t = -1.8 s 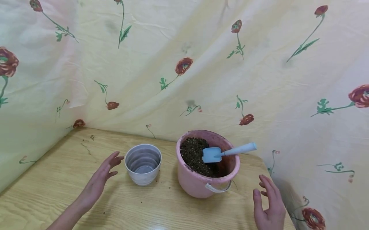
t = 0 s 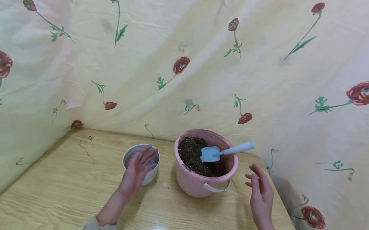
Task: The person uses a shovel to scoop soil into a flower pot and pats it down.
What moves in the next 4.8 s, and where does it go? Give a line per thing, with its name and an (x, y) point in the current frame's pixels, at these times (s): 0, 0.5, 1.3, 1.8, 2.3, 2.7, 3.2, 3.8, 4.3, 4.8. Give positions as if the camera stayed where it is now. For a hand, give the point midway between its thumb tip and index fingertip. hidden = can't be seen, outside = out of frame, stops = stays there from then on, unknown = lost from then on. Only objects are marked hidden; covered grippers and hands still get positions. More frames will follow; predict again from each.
light blue garden shovel: (224, 152) (224, 152) (224, 152) (224, 152) (224, 152) (224, 152) (224, 154) (225, 155) (229, 164) (222, 165)
left hand: (152, 149) (162, 146) (172, 144) (176, 141) (181, 139) (184, 137) stops
right hand: (260, 168) (261, 160) (256, 148) (248, 143) (239, 145) (236, 148) (236, 155) (233, 159) (239, 168) (232, 169)

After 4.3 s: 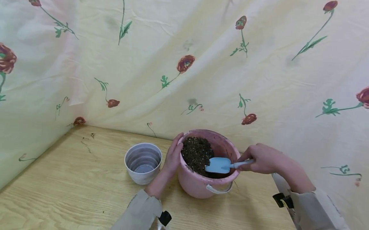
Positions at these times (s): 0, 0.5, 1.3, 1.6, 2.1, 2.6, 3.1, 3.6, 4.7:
light blue garden shovel: (233, 165) (226, 167) (211, 161) (210, 159) (210, 157) (210, 155) (209, 155) (214, 156) (216, 155)
right hand: (242, 170) (236, 171) (219, 163) (219, 162) (218, 160) (218, 158) (217, 159) (224, 159) (228, 158)

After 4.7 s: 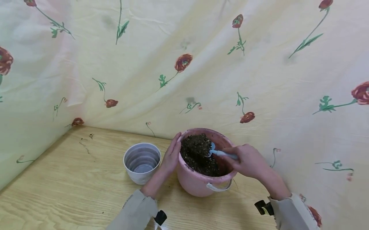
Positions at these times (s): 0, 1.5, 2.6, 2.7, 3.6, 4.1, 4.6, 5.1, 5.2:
light blue garden shovel: (216, 152) (182, 149) (161, 152) (159, 152) (155, 158) stops
left hand: (185, 136) (146, 132) (133, 140) (133, 140) (134, 143) (134, 143) unknown
right hand: (227, 155) (193, 155) (169, 157) (168, 157) (164, 162) (164, 163) (165, 160) stops

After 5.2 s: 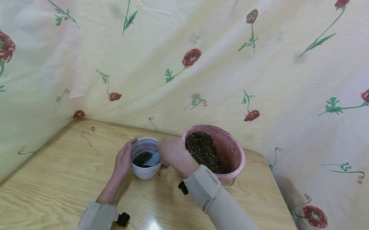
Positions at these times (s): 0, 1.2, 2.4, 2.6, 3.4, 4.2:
light blue garden shovel: (157, 157) (161, 152) (173, 155) (177, 155) (201, 155) (221, 160)
left hand: (138, 141) (139, 140) (135, 137) (136, 137) (141, 137) (155, 136)
right hand: (170, 155) (173, 152) (189, 161) (192, 161) (214, 162) (233, 165)

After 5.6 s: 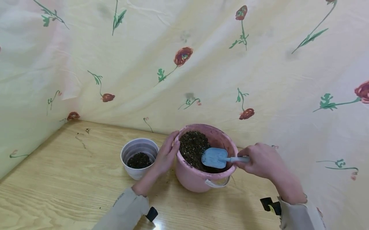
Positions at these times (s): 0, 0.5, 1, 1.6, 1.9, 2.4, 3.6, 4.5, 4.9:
light blue garden shovel: (228, 160) (227, 160) (218, 162) (211, 161) (209, 160) (207, 159) (204, 154) (213, 151) (214, 150)
right hand: (242, 163) (239, 164) (233, 165) (222, 166) (220, 163) (217, 163) (213, 157) (222, 155) (225, 154)

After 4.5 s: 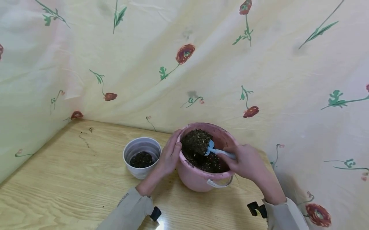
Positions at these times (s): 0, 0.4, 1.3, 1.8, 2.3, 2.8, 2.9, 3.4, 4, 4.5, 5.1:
light blue garden shovel: (216, 151) (217, 150) (215, 154) (214, 154) (209, 154) (200, 153) (196, 153) (178, 153) (161, 156) (153, 158) (153, 158)
left hand: (186, 135) (186, 135) (186, 135) (182, 133) (165, 128) (151, 128) (149, 128) (138, 131) (133, 134) (133, 135) (138, 138)
right hand: (225, 155) (228, 154) (226, 158) (224, 158) (219, 158) (210, 158) (207, 158) (191, 162) (175, 166) (165, 167) (163, 165)

